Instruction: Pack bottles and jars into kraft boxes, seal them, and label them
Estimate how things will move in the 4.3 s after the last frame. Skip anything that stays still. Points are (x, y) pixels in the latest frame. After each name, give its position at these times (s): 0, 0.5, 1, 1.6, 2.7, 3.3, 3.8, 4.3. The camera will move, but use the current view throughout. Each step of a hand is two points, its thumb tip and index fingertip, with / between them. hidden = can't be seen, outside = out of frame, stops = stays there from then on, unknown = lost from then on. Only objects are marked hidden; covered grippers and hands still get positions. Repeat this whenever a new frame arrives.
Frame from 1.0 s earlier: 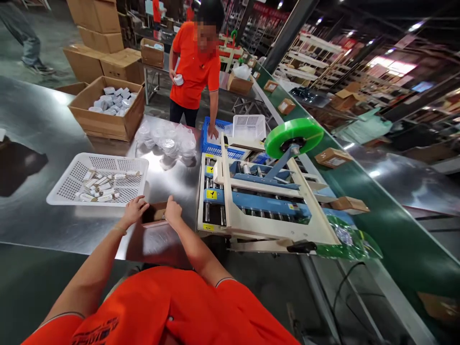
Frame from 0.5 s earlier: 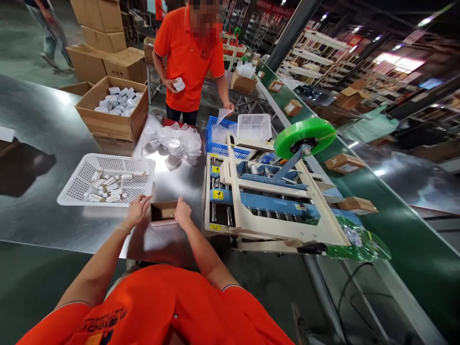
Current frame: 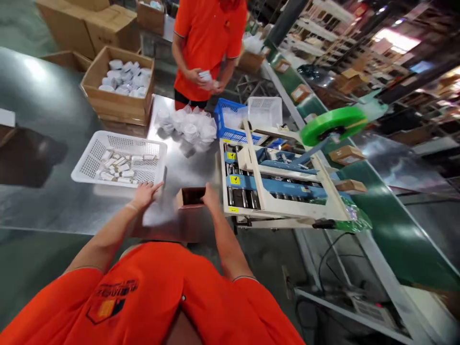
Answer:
left hand: (158, 191)/(162, 183) (157, 192)/(162, 185) (156, 192)/(162, 185) (157, 192)/(162, 185) (156, 192)/(162, 184) (156, 192)/(162, 185) (157, 192)/(161, 184) (183, 202)/(185, 183)

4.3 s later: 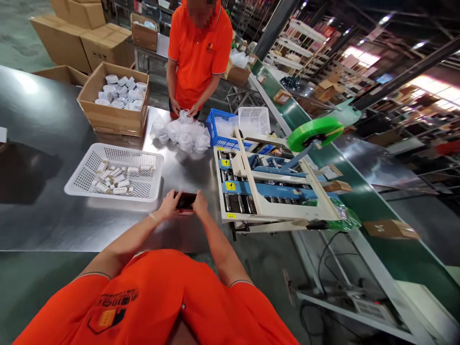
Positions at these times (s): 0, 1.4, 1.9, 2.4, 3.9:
white jar in plastic bag: hidden (204, 143) (201, 157) (178, 204) (182, 198)

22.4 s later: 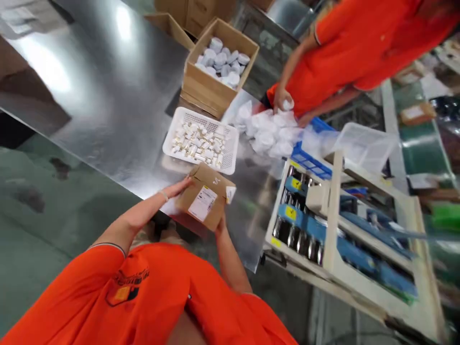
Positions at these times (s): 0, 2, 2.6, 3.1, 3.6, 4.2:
white shipping label: hidden (20, 58) outside outside outside outside

